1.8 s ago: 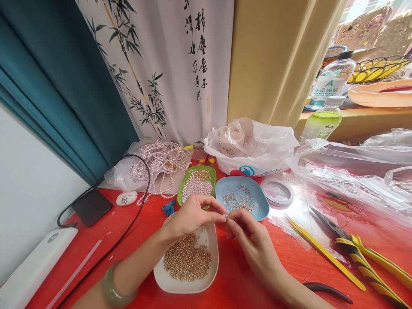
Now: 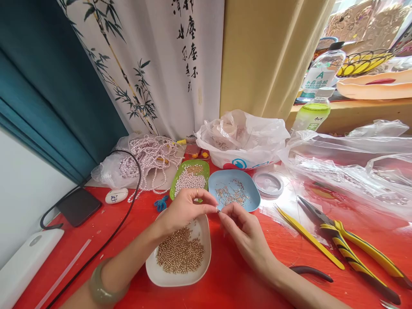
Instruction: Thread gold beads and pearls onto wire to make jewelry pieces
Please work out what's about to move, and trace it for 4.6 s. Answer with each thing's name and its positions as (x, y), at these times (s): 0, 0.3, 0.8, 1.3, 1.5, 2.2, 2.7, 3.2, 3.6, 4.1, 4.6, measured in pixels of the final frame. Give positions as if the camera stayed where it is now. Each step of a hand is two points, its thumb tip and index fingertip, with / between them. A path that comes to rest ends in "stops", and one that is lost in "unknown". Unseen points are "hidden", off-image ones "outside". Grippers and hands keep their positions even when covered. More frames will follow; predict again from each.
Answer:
thin beading wire strand: (220, 214) (219, 214) (214, 216) (222, 299) (223, 300) (229, 307) outside outside outside outside outside
pale pink pearl: (218, 210) (218, 210) (222, 250) outside outside (225, 293) outside outside outside outside (224, 308)
left hand: (218, 209)/(218, 206) (219, 212)/(219, 210) (215, 208)/(216, 210) (192, 216)/(197, 220) (191, 221)/(195, 227) (212, 211)/(212, 211) (217, 210)/(216, 205) (217, 210)/(215, 204) (217, 210)/(216, 206) (218, 213)/(214, 206) (186, 190)/(190, 190)
right hand: (222, 213)/(224, 225) (221, 212)/(221, 223) (217, 217)/(214, 219) (219, 214)/(220, 224) (219, 213)/(220, 223) (232, 208)/(229, 212) (223, 220)/(225, 232) (226, 222)/(229, 233) (227, 222)/(229, 233) (223, 219)/(225, 230) (218, 213)/(220, 225)

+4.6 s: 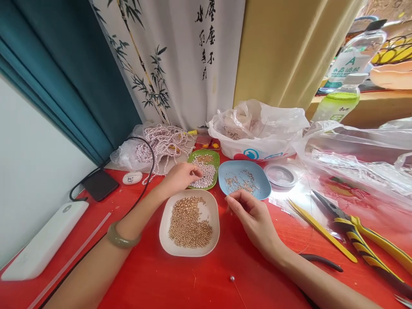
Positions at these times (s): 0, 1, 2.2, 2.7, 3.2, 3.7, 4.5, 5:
thin beading wire strand: (234, 282) (242, 292) (242, 291) (240, 287) (232, 290) (233, 286) (229, 288) (235, 302)
pale pink pearl: (232, 278) (240, 287) (240, 286) (238, 282) (231, 286) (231, 282) (230, 290) (237, 306)
pale pink pearl: hidden (226, 192) (226, 192) (227, 196) (227, 223) (229, 274) (226, 283) (233, 298)
left hand: (198, 177)/(201, 177) (226, 190)/(224, 188) (227, 193)/(226, 189) (226, 195)/(226, 193) (225, 194)/(226, 194) (205, 215)/(211, 218) (209, 209)/(213, 210) (222, 194)/(223, 194)
right hand: (229, 198)/(230, 209) (228, 202)/(233, 214) (231, 201)/(234, 212) (228, 198)/(229, 209) (226, 200)/(224, 207) (229, 196)/(230, 207) (227, 201)/(228, 211) (230, 209)/(231, 217)

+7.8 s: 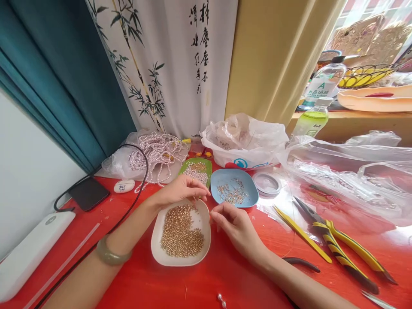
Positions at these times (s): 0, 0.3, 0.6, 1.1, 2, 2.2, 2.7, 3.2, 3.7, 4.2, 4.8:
thin beading wire strand: (221, 300) (222, 296) (221, 290) (216, 295) (216, 288) (216, 289) (217, 289) (219, 291) (218, 291) (219, 293) (219, 286)
pale pink pearl: (224, 304) (224, 298) (224, 294) (219, 300) (218, 293) (218, 294) (220, 294) (221, 296) (220, 296) (220, 297) (221, 292)
pale pink pearl: (220, 297) (221, 294) (219, 286) (214, 290) (214, 283) (214, 283) (216, 285) (217, 286) (217, 287) (218, 288) (217, 282)
left hand: (208, 195)/(210, 196) (203, 194)/(206, 195) (191, 202)/(194, 205) (191, 201)/(195, 204) (196, 191)/(201, 190) (198, 190)/(200, 191) (211, 193)/(210, 192) (213, 195)/(211, 192) (214, 197)/(211, 194) (214, 199)/(211, 195) (216, 202)/(215, 196)
right hand: (213, 212)/(212, 221) (212, 212)/(212, 222) (213, 209)/(212, 217) (212, 209)/(211, 216) (215, 205)/(214, 213) (214, 205)/(214, 213) (217, 204)/(218, 216) (218, 206)/(220, 217) (218, 207)/(220, 216) (218, 208)/(222, 218) (216, 204)/(216, 214)

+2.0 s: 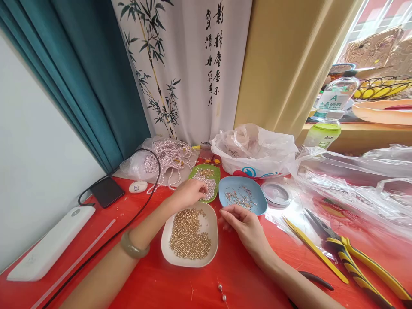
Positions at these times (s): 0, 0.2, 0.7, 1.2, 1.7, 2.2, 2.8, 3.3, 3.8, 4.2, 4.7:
thin beading wire strand: (222, 292) (222, 293) (223, 293) (224, 295) (224, 294) (225, 296) (225, 290) (221, 290) (222, 292) (224, 297) (225, 308)
pale pink pearl: (224, 297) (224, 298) (226, 298) (226, 300) (226, 299) (226, 301) (226, 296) (225, 302) (224, 298) (224, 297) outside
pale pink pearl: (220, 287) (220, 287) (221, 288) (223, 290) (223, 290) (224, 292) (223, 285) (222, 292) (222, 291) (222, 290) (224, 307)
pale pink pearl: hidden hidden (219, 200) (220, 200) (221, 202) (221, 202) (223, 207) (218, 271) (219, 284) (220, 283) (221, 299)
left hand: (204, 196)/(209, 195) (206, 196)/(208, 196) (219, 199)/(218, 197) (221, 200)/(219, 197) (222, 202)/(219, 200) (222, 204)/(219, 200) (223, 207)/(223, 202) (222, 205)/(223, 207) (204, 216)/(210, 222) (203, 217)/(206, 223) (221, 207)/(219, 205)
right hand: (222, 210)/(221, 218) (222, 210)/(221, 218) (224, 209)/(225, 221) (226, 212)/(227, 222) (226, 213)/(228, 221) (226, 214)/(229, 223) (224, 209)/(224, 220) (222, 211)/(221, 218) (223, 211)/(223, 218) (223, 210)/(222, 215) (224, 217)/(226, 226)

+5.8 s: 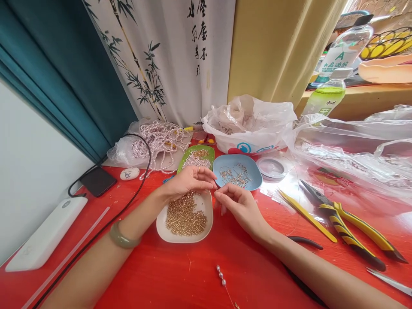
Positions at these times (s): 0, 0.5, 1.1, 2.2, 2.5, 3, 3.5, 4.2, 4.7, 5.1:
thin beading wire strand: (221, 276) (216, 265) (215, 266) (216, 268) (219, 267) stops
pale pink pearl: (223, 282) (218, 270) (219, 274) (220, 276) (222, 276) (224, 275) stops
pale pink pearl: (221, 276) (215, 264) (215, 266) (216, 268) (219, 266) stops
pale pink pearl: (218, 269) (212, 257) (212, 257) (212, 258) (216, 258) stops
left hand: (215, 187)/(215, 181) (194, 189)/(197, 192) (189, 171)/(193, 175) (199, 165)/(198, 166) (208, 164)/(206, 171) (216, 176)/(217, 175) stops
right hand: (215, 192)/(217, 201) (215, 190)/(215, 197) (213, 190)/(214, 200) (214, 189)/(215, 199) (217, 188)/(218, 198) (220, 188)/(222, 198) stops

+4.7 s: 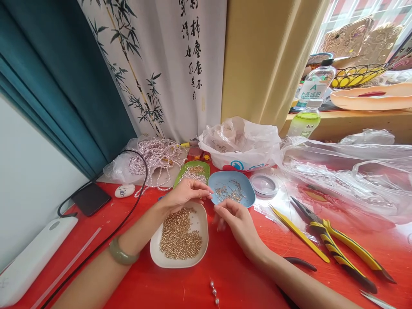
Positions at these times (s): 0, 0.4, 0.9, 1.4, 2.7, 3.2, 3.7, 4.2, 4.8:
thin beading wire strand: (214, 293) (214, 292) (214, 292) (214, 294) (213, 289) (217, 282) (217, 280) (216, 271) (211, 283)
pale pink pearl: (217, 301) (217, 300) (217, 300) (216, 302) (216, 297) (220, 296) (220, 292) (219, 282) (212, 300)
pale pink pearl: (214, 293) (214, 292) (214, 292) (214, 294) (213, 289) (218, 286) (218, 284) (216, 271) (210, 282)
pale pink pearl: (212, 284) (212, 284) (211, 283) (211, 285) (211, 279) (216, 278) (216, 276) (213, 263) (209, 272)
pale pink pearl: (212, 195) (212, 195) (213, 196) (212, 199) (211, 243) (215, 271) (215, 269) (211, 257) (208, 266)
left hand: (211, 194)/(212, 194) (212, 194)/(212, 194) (213, 196)/(213, 195) (213, 197)/(213, 195) (216, 197)/(215, 199) (215, 196)/(214, 198) (195, 177)/(197, 181) (198, 189)/(200, 189) (212, 192)/(214, 190)
right hand: (215, 206)/(219, 216) (216, 206)/(219, 216) (215, 207)/(218, 216) (214, 207)/(215, 216) (219, 201)/(215, 209) (217, 204)/(219, 215) (216, 203)/(217, 213) (220, 199)/(218, 202) (220, 205)/(219, 215)

